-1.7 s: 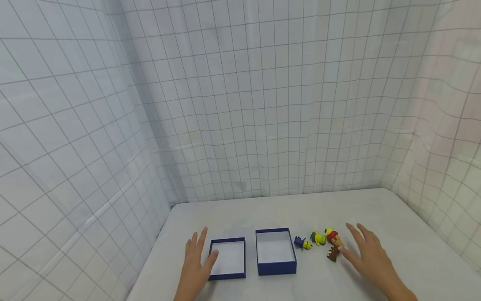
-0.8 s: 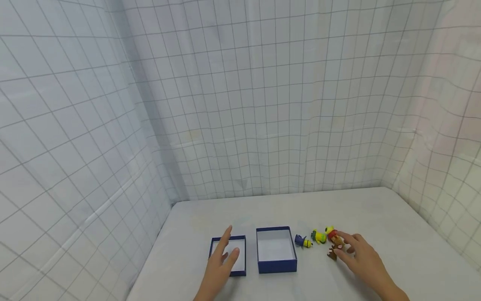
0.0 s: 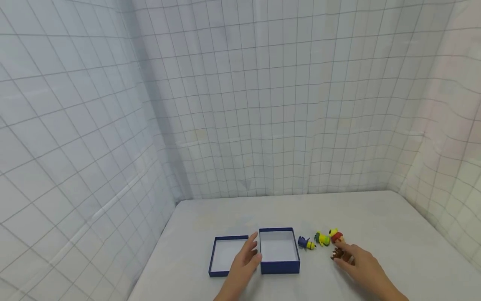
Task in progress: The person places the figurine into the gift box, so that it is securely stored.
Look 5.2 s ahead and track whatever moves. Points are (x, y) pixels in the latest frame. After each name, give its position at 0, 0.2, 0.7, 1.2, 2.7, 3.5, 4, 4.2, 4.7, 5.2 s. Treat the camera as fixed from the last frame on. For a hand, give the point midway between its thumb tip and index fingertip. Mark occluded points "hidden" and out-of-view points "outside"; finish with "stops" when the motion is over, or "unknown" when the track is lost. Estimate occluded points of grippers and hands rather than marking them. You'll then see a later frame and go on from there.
small brown figurine: (337, 253) (337, 253) (338, 256) (337, 258) (332, 260) (323, 260) (322, 259) (321, 258) (316, 257) (315, 253)
left hand: (252, 241) (254, 244) (255, 248) stops
right hand: (325, 251) (325, 252) (323, 256) (324, 260) (323, 259) (314, 256) (312, 257) (311, 256) (308, 251) (306, 247)

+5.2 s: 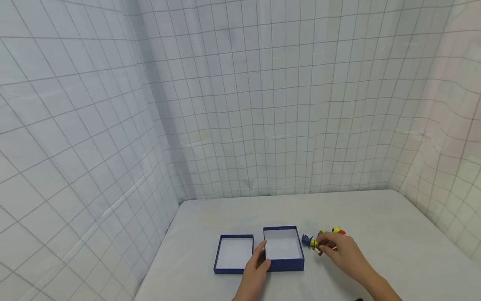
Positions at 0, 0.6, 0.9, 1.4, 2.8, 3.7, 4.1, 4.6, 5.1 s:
small brown figurine: (319, 250) (312, 244) (307, 242) (299, 241) (280, 251) (275, 253) (274, 254) stops
right hand: (310, 245) (305, 240) (299, 238) (291, 237) (270, 243) (264, 248) (261, 251) stops

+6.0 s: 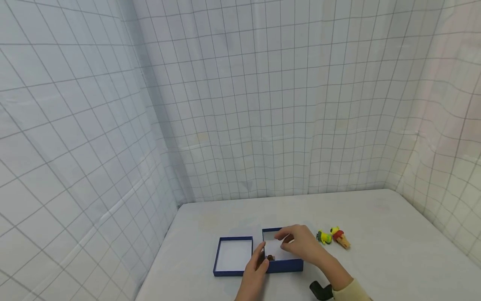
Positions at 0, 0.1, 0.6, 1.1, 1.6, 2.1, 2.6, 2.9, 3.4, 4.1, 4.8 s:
right hand: (270, 242) (272, 240) (285, 234) (295, 233) (298, 239) (299, 242) (300, 246) (300, 247) (297, 240) (296, 232) (297, 229)

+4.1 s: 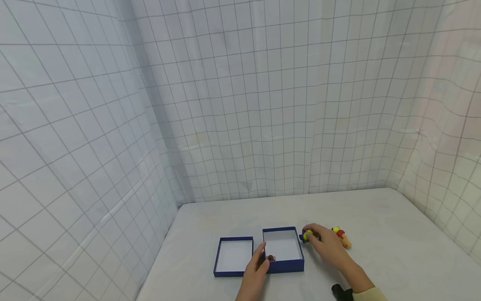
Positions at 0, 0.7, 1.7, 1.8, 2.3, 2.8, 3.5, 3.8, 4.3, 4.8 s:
yellow and blue minion figurine: (306, 236) (305, 237) (303, 233) (301, 232) (295, 228) (289, 232) (284, 238) (282, 240) (281, 245) (281, 250)
right hand: (297, 232) (297, 229) (293, 225) (292, 225) (287, 222) (279, 225) (273, 231) (272, 233) (272, 238) (271, 242)

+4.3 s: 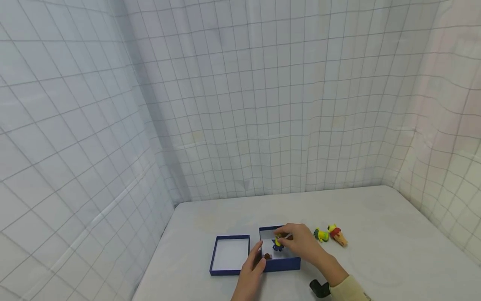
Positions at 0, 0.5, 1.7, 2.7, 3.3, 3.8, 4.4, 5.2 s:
yellow and blue minion figurine: (278, 244) (278, 248) (278, 251) (276, 253) stops
right hand: (269, 236) (268, 241) (267, 245) (266, 248) (269, 248) (270, 242) (280, 228) (298, 223)

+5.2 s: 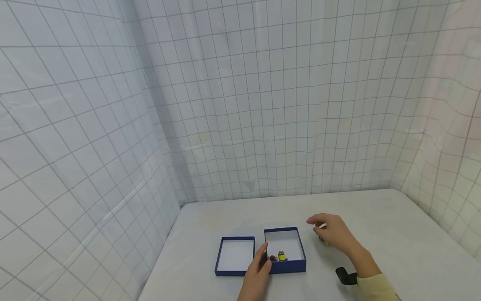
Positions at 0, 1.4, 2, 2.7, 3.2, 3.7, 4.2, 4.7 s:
yellow and green minion figurine: (325, 240) (320, 240) (321, 240) (316, 233) (314, 231) (314, 230) (312, 228) (310, 223)
right hand: (303, 225) (309, 242) (311, 243) (307, 233) (306, 229) (304, 229) (304, 225) (301, 220)

